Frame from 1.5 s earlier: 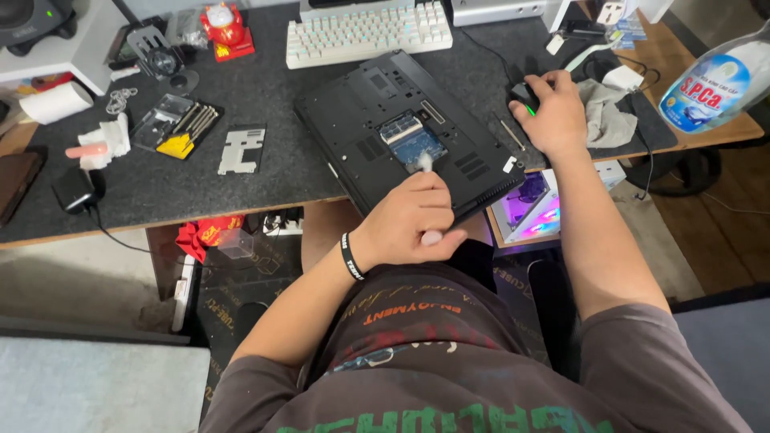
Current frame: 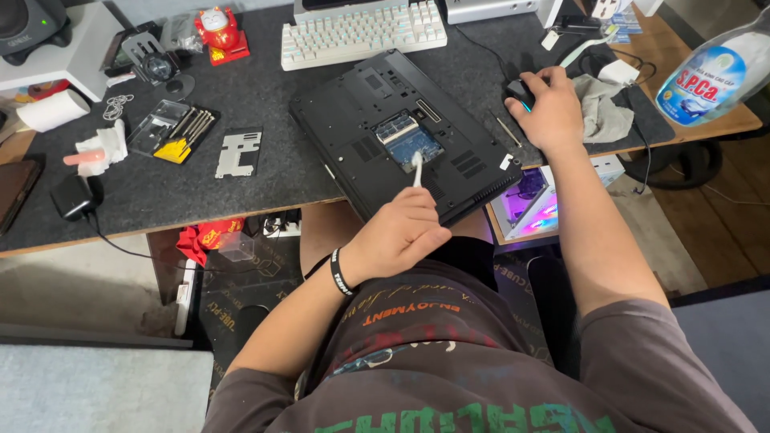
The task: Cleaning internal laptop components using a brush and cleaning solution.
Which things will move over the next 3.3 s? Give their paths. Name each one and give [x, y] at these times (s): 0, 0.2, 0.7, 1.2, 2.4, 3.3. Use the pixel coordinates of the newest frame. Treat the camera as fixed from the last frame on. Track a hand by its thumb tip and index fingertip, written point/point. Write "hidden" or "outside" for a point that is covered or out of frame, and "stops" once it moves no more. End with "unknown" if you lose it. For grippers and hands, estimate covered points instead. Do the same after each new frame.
white toothbrush: [416, 185] [400, 166] [396, 164] [404, 159] [401, 165] [436, 141]
left hand: [445, 231]/[427, 247] [426, 195]/[422, 211] [413, 198]/[412, 212] [412, 189]/[414, 199] [402, 192]/[413, 211] [481, 255]/[445, 237]
right hand: [512, 101]/[524, 76] [513, 102]/[525, 77] [512, 104]/[523, 77] [513, 102]/[524, 76] [512, 102]/[517, 82] [450, 146]/[424, 155]

